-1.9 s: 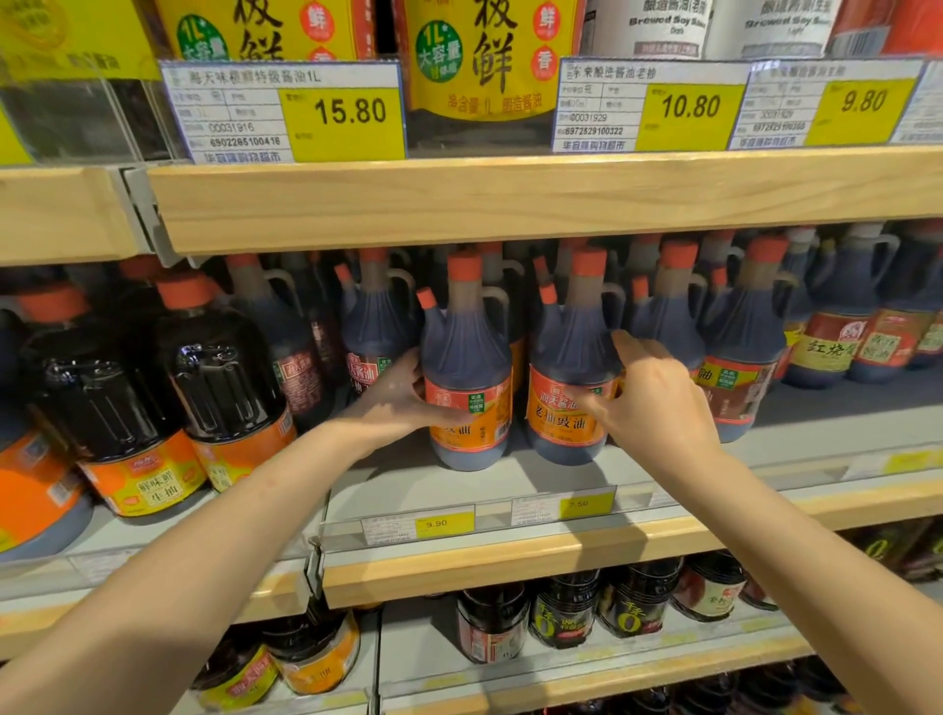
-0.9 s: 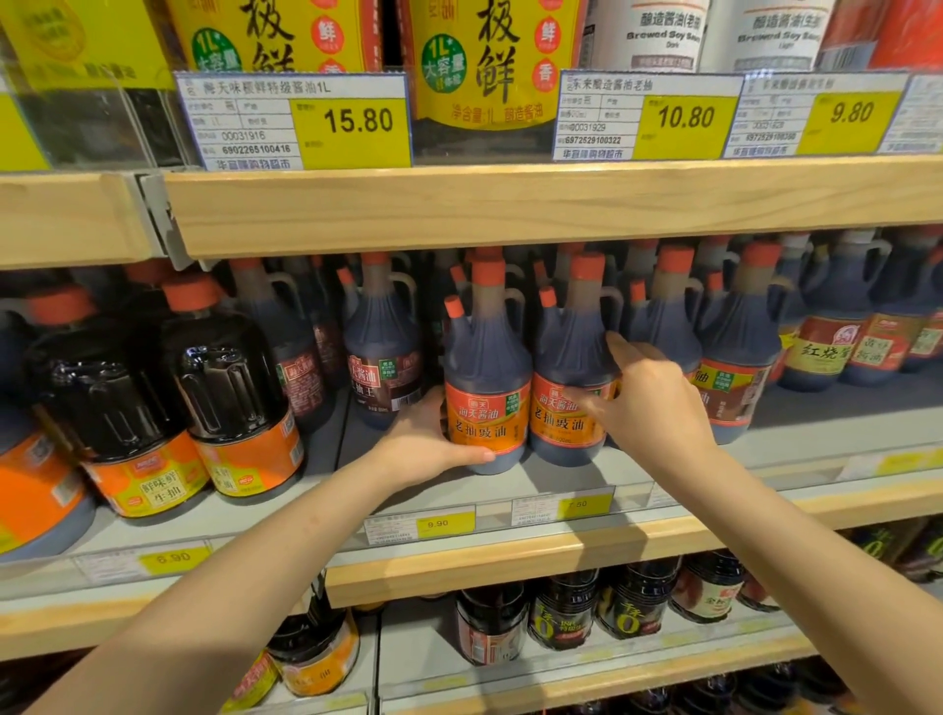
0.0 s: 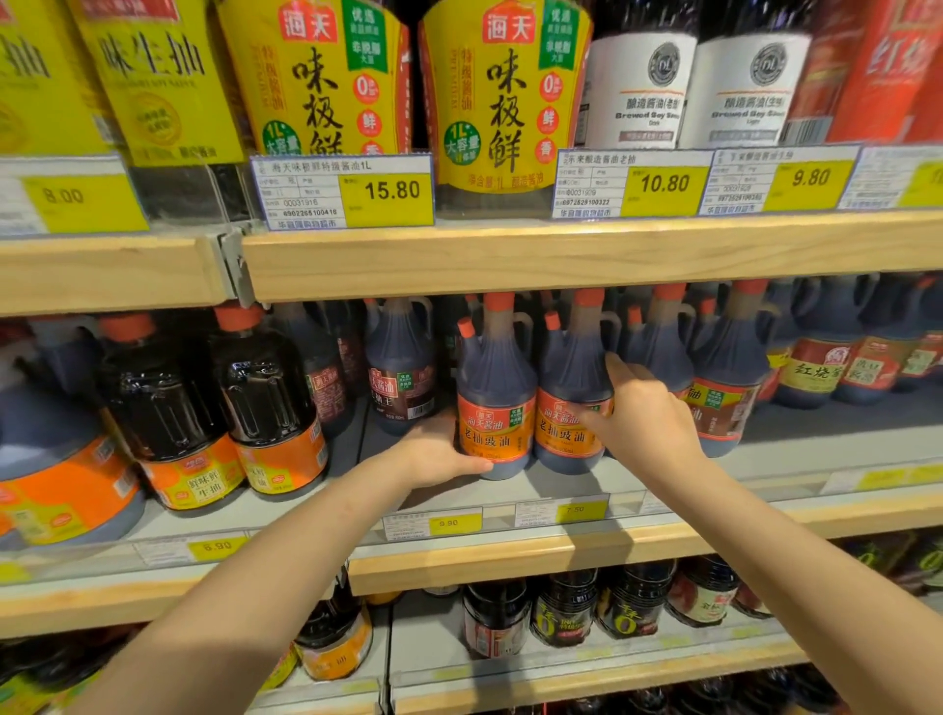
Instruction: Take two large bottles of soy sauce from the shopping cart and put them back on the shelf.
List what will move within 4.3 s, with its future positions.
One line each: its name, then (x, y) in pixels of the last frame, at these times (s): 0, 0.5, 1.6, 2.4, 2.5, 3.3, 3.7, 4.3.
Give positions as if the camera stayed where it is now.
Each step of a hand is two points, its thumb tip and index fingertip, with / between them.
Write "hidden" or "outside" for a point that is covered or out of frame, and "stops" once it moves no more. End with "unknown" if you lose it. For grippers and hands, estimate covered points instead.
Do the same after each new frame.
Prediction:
left hand: (501, 458)/(485, 409) (456, 438)/(444, 417) unknown
right hand: (572, 400)/(604, 350) (598, 413)/(610, 389) unknown

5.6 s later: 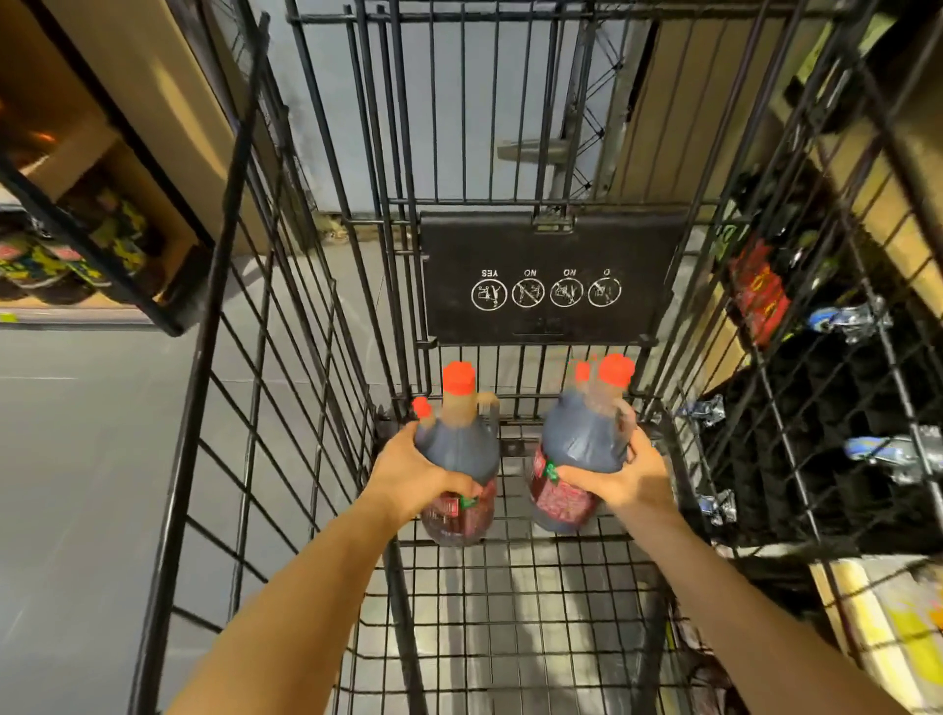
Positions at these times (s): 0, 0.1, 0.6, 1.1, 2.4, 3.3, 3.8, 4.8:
soy sauce jug with maroon label: (458, 464) (461, 470) (500, 437) hidden hidden hidden hidden hidden
soy sauce jug with maroon label: (581, 451) (595, 457) (829, 470) hidden hidden hidden hidden hidden
left hand: (482, 494)/(450, 434) (488, 492)/(459, 435) (541, 461)/(511, 380) unknown
right hand: (551, 470)/(590, 419) (578, 476)/(605, 420) outside/(770, 394) unknown

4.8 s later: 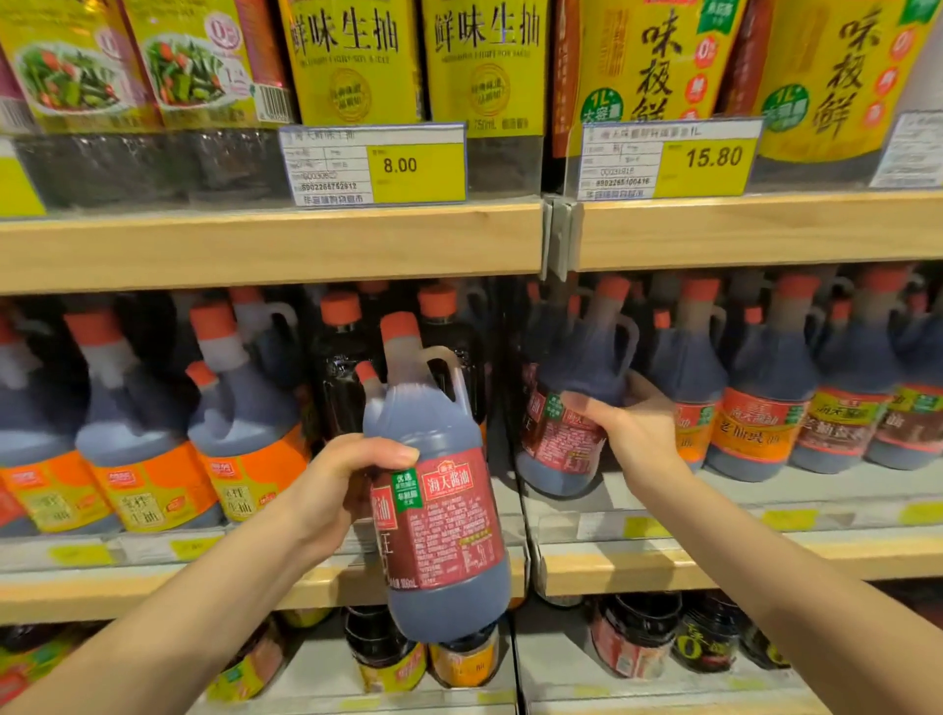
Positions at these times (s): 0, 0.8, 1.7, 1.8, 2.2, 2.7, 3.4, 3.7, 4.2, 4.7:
soy sauce jug with maroon label: (433, 498) (455, 479) (468, 469) (473, 459) (492, 432) (518, 397) (532, 407) (521, 405) (515, 408) (512, 399)
soy sauce jug with maroon label: (576, 401) (578, 396) (589, 394) (588, 394) (593, 395) (603, 389) stops
left hand: (420, 479)/(432, 474) (441, 461)/(449, 462) (457, 440)/(463, 455) (461, 435)/(469, 452) (493, 404)/(483, 408) (558, 376)/(507, 364) (576, 413)/(493, 382) (564, 411)/(485, 387) (519, 440)/(491, 393) (504, 437)/(480, 430)
right hand: (557, 394)/(584, 370) (553, 403)/(623, 372) (581, 404)/(637, 382) (574, 402)/(632, 380) (588, 395)/(642, 384) (488, 452)/(548, 413) (511, 471)/(558, 440) (506, 472)/(549, 431) (506, 468)/(544, 429) (513, 451)/(541, 431)

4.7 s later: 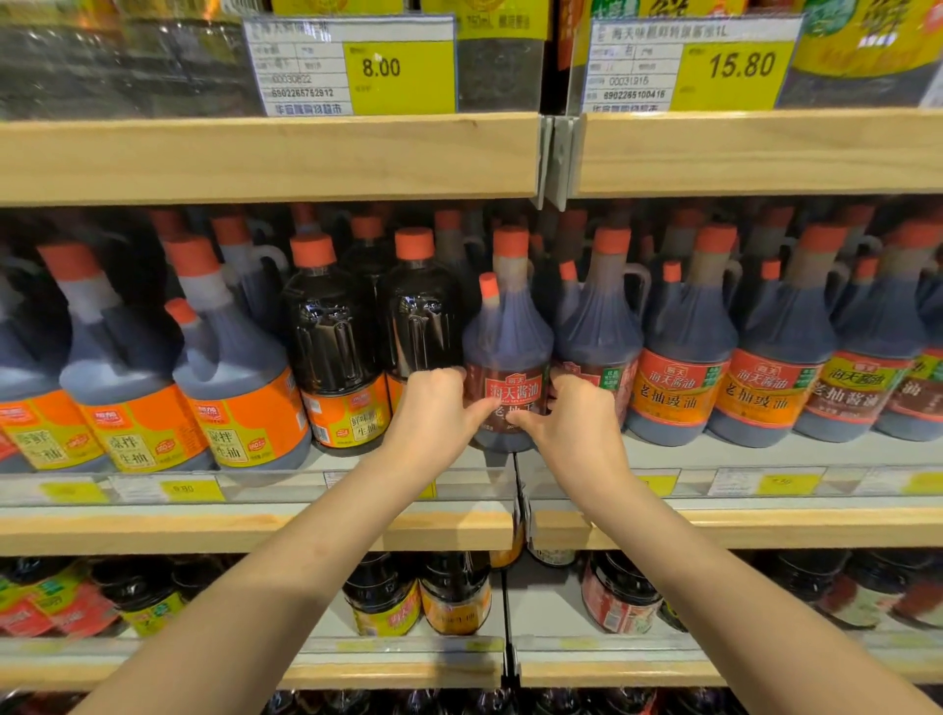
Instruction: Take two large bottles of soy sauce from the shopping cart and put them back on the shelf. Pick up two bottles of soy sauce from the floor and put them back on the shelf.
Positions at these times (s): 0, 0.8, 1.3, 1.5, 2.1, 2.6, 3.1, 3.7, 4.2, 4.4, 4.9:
left hand: (499, 392)/(475, 385) (488, 383)/(471, 385) (474, 418)/(461, 416) (478, 409)/(470, 402) (532, 430)/(538, 396) unknown
right hand: (508, 406)/(538, 388) (513, 394)/(536, 383) (560, 430)/(567, 405) (596, 433)/(602, 397) (908, 524)/(832, 418) unknown

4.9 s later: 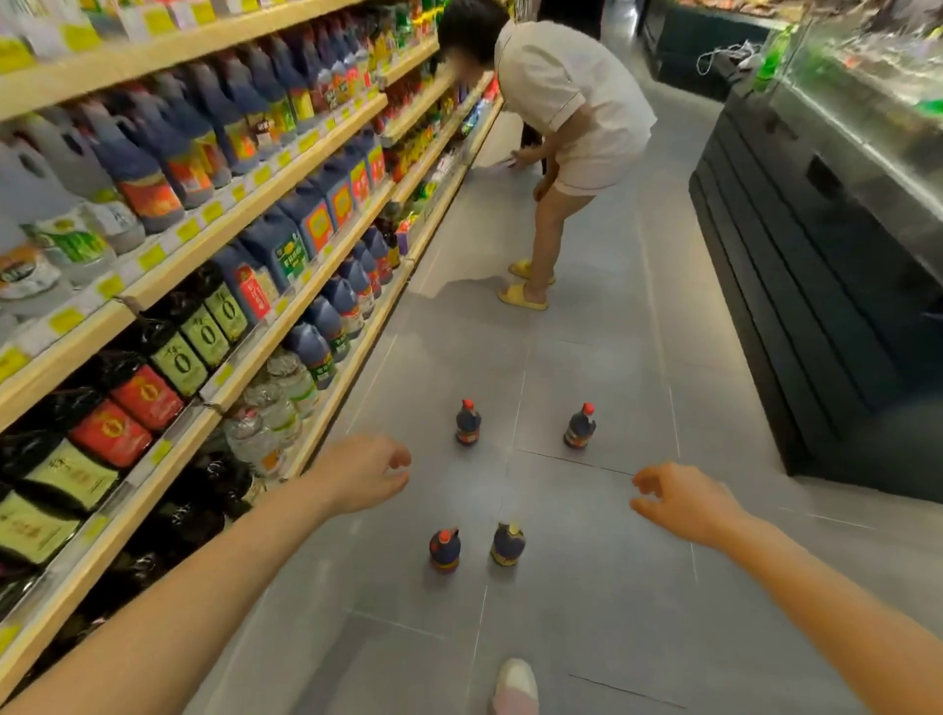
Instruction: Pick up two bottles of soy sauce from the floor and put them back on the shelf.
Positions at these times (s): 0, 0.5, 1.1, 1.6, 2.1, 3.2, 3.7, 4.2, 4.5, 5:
red-capped soy sauce jug with red and yellow label: (445, 550) (445, 550) (445, 550) (443, 552) (438, 549) (407, 357) (261, 21) outside outside hidden
gold-capped soy sauce jug with yellow and maroon label: (507, 544) (507, 544) (507, 544) (506, 542) (507, 536) (552, 346) (684, 0) (481, 96) (319, 298) hidden
left hand: (411, 464)/(411, 450) (423, 494)/(424, 482) (432, 560)/(417, 519) (456, 565)/(442, 526) (448, 559)/(440, 533) (419, 365)/(415, 331) outside unknown
right hand: (630, 496)/(633, 476) (561, 494)/(561, 482) (524, 549)/(528, 516) (498, 563)/(508, 525) (499, 552)/(507, 523) (550, 356)/(559, 330) outside (484, 43)/(475, 17) (302, 248)/(274, 229) unknown

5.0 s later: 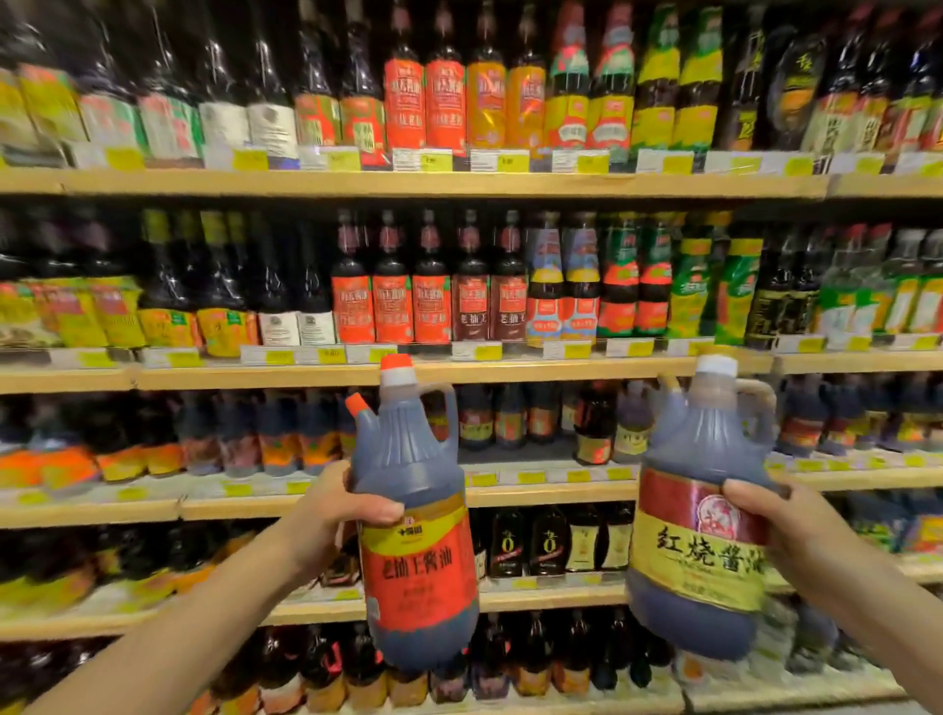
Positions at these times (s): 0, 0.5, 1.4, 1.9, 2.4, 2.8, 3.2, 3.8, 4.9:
red-capped soy sauce jug with red and yellow label: (413, 528) (342, 440) (393, 461) (398, 457) (403, 452) (403, 449) (407, 446) (421, 439) (436, 419)
gold-capped soy sauce jug with yellow and maroon label: (704, 519) (534, 437) (491, 427) (481, 425) stops
left hand: (406, 543)/(427, 474) (333, 444)/(360, 423) (386, 473)/(397, 451) (392, 462)/(401, 444) (398, 455)/(405, 439) (399, 450)/(407, 435) (404, 451)/(412, 433) (422, 434)/(427, 429) (386, 488)/(392, 477)
right hand: (707, 524)/(689, 482) (531, 427)/(539, 426) (489, 411)/(493, 420) (473, 420)/(487, 411) (475, 436)/(484, 411) (467, 436)/(486, 413) (468, 434)/(488, 419) (412, 447)/(419, 433) (421, 425)/(446, 406)

